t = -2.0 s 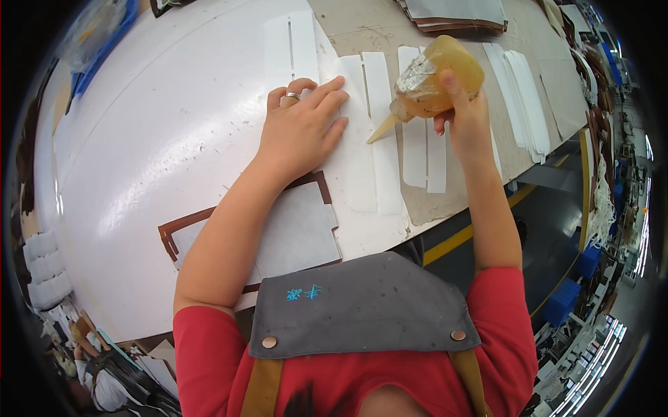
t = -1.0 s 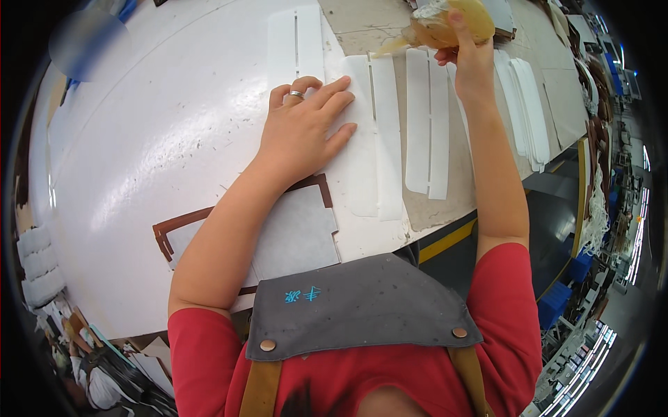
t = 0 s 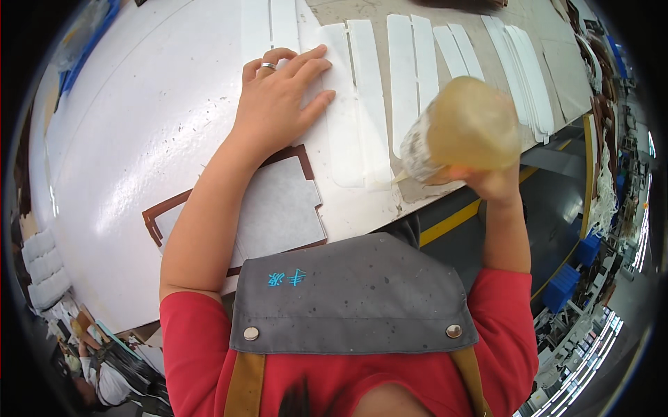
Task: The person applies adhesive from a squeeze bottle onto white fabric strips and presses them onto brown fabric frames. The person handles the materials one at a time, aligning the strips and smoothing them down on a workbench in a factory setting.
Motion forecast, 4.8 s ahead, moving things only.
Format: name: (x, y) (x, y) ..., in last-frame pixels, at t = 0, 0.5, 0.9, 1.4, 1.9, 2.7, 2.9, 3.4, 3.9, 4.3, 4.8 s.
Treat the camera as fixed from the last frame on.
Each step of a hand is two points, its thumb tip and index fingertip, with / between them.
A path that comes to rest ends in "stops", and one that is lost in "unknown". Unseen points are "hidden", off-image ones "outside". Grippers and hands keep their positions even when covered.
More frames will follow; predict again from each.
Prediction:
glue squeeze bottle: (459, 130) outside outside (455, 60) (489, 85) (483, 12) (484, 41) (505, 69) (486, 8) (489, 82) (519, 134)
left hand: (323, 93)/(324, 67) (326, 98)/(326, 70) (326, 98)/(328, 71) (324, 96)/(329, 69) (322, 94)/(324, 71) (385, 123)/(392, 101) stops
right hand: (449, 174)/(472, 89) outside outside (466, 50)/(459, 50) (519, 85)/(485, 68) (489, 5)/(478, 10) (493, 36)/(483, 36) (513, 66)/(502, 57) (493, 4)/(482, 7) (493, 80)/(492, 67) (505, 165)/(530, 99)

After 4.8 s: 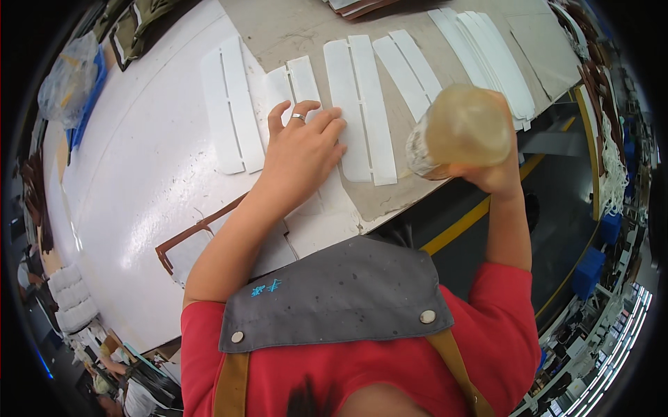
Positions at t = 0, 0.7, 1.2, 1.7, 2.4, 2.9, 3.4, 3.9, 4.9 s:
glue squeeze bottle: (459, 132) (427, 5) (442, 47) (463, 110) (450, 7) (483, 62) (524, 98) (488, 26) (495, 131)
white slotted fabric strip: (411, 77) (411, 77) (411, 77) (411, 77) (411, 77) (411, 77) (442, 103) (434, 112) (428, 111)
left hand: (336, 146)/(339, 126) (337, 148)/(342, 128) (334, 146)/(342, 127) (336, 142)/(340, 126) (403, 154)/(414, 134) (404, 147)/(411, 136) (415, 147)/(417, 135) (406, 154)/(407, 140) (406, 152)/(408, 134)
right hand: (447, 169)/(469, 89) (420, 4)/outside (449, 39)/(446, 40) (481, 100)/(462, 92) (453, 2)/(448, 6) (489, 58)/(487, 50) (545, 96)/(521, 82) (496, 21)/(489, 22) (499, 141)/(500, 112)

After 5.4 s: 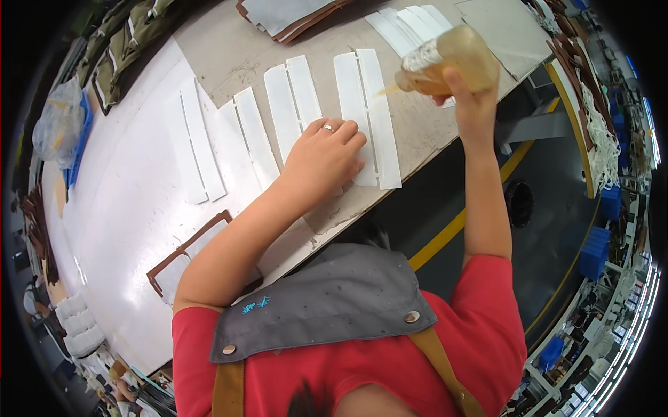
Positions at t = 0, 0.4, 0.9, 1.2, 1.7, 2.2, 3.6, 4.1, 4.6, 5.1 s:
glue squeeze bottle: (447, 65) (429, 75) (419, 18) (432, 24) (448, 81) (483, 113) (438, 98) stops
white slotted fabric strip: (245, 144) (245, 144) (245, 144) (245, 144) (245, 144) (245, 144) (163, 202) (206, 259) (212, 263) (213, 263)
left hand: (356, 161)/(354, 144) (356, 162)/(354, 146) (357, 163)/(353, 145) (358, 163)/(355, 146) (356, 161)/(354, 142) (347, 157)/(344, 137) (129, 277)/(125, 270) (180, 302)/(174, 301) (184, 302)/(177, 285) (184, 301)/(176, 282)
right hand: (443, 68)/(464, 55) (436, 69)/(437, 64) (410, 22)/(434, 16) (433, 21)/(449, 22) (451, 73)/(456, 72) (514, 102)/(483, 93) (211, 161)/(220, 122) (252, 243)/(246, 204) (259, 249)/(244, 236) (261, 249)/(245, 236)

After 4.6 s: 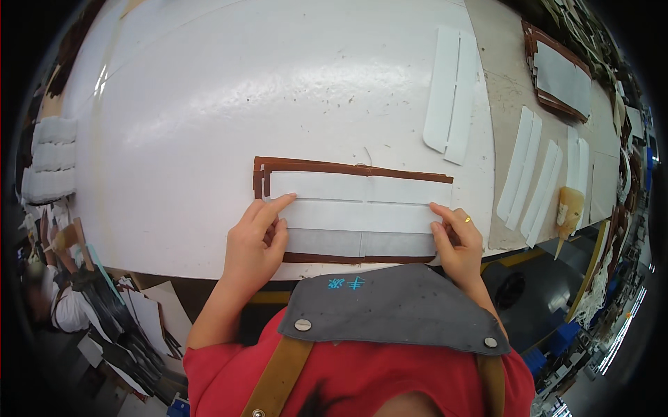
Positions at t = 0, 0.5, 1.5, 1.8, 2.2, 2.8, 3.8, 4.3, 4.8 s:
white slotted fabric strip: (362, 202) (364, 204) (357, 202) (360, 204) (359, 208) (361, 209) (357, 196) (273, 78) outside
brown-edged fabric panel: (360, 219) (360, 219) (360, 219) (360, 219) (360, 219) (360, 219) (351, 214) (261, 92) outside
left hand: (280, 223)/(292, 198) (281, 222)/(292, 193) (286, 211)/(292, 193) (337, 224)/(347, 214) (336, 225)/(348, 217) (336, 223)/(354, 200) (270, 199)/(245, 158) (181, 99)/(167, 82) (187, 6)/outside
right hand: (434, 226)/(433, 206) (435, 227)/(432, 207) (448, 199)/(449, 180) (389, 187)/(390, 171) (385, 187)/(387, 182) (382, 185)/(384, 177) (389, 178)/(392, 175) (364, 69)/(365, 66) outside

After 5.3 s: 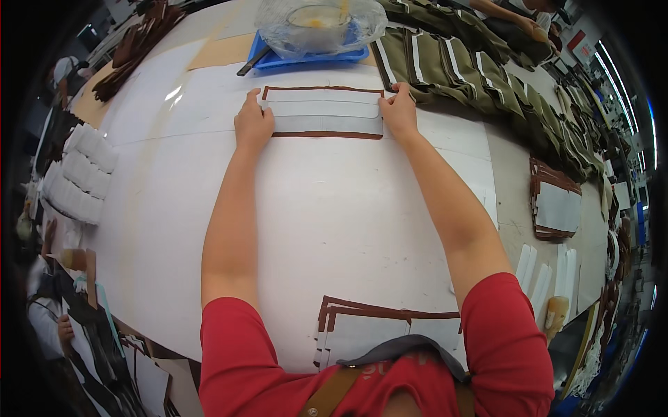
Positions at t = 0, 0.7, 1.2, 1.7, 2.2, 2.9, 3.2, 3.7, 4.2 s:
left hand: (267, 110)/(257, 93) (266, 107)/(266, 99) (264, 105)/(265, 98) (266, 104)/(265, 99) (265, 105)/(265, 95) (265, 104)/(265, 97) (264, 103)/(263, 98) (246, 91)/(244, 88) (309, 145)/(315, 135)
right hand: (381, 100)/(393, 89) (382, 97)/(390, 89) (379, 99)/(388, 90) (373, 113)/(372, 105) (388, 110)/(387, 98) (395, 104)/(394, 93) (374, 110)/(374, 101) (477, 139)/(474, 136) (469, 224)/(470, 218)

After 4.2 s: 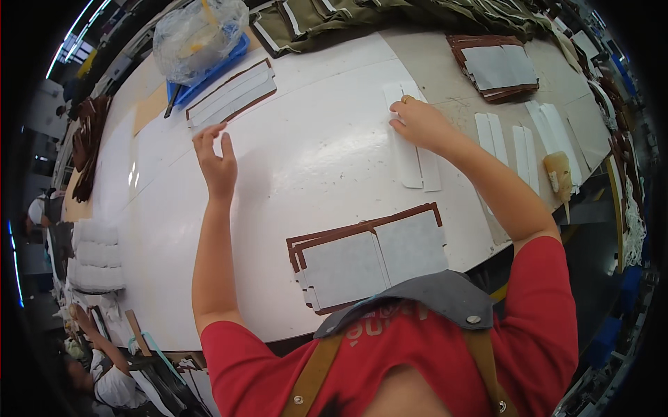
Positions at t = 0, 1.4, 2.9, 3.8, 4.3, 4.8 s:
white slotted fabric strip: (492, 141) (452, 84) (377, 249) stops
left hand: (225, 135)/(225, 126) (310, 208)/(314, 194) (324, 287)/(320, 269) (328, 285)/(338, 266) (322, 281)/(324, 263) (323, 281)/(325, 260)
right hand: (400, 120)/(401, 115) (473, 64)/(471, 66) (442, 245)/(435, 224) (452, 239)/(442, 222) (443, 243)/(429, 228) (443, 244)/(429, 228)

